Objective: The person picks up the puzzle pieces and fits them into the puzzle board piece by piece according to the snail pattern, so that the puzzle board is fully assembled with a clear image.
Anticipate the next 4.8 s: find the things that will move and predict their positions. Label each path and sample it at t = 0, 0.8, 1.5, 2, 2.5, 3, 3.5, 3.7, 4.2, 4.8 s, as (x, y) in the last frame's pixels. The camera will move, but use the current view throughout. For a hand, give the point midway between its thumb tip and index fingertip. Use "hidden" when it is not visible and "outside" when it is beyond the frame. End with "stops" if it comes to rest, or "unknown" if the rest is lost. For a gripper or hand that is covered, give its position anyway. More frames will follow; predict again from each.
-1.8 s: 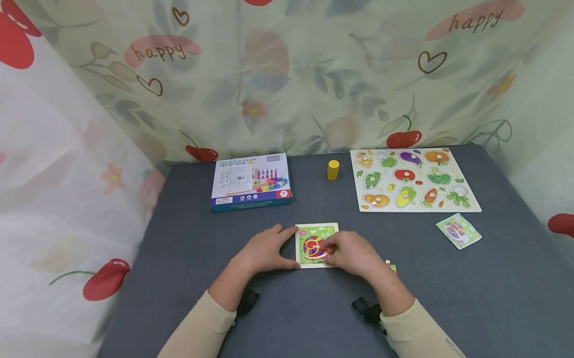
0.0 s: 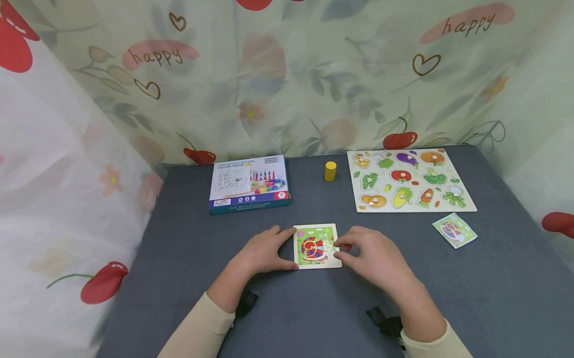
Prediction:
green and red corner puzzle piece: (388, 269) (388, 269) (388, 269) (386, 273) (392, 265) (389, 251) (370, 240) (361, 239) (341, 243) (331, 256)
right hand: (334, 250) (373, 249) (387, 264) (387, 271) (392, 266) (392, 251) (374, 240) (365, 238) (346, 242) (335, 253)

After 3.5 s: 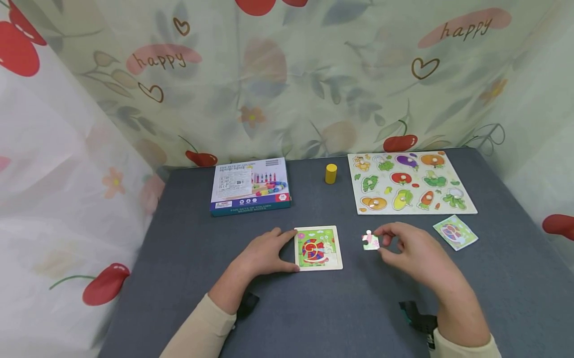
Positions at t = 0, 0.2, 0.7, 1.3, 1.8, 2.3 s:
green and red corner puzzle piece: (370, 242) (361, 240) (342, 245) (332, 257) stops
right hand: (374, 241) (366, 240) (346, 243) (336, 255) (330, 254) (329, 254)

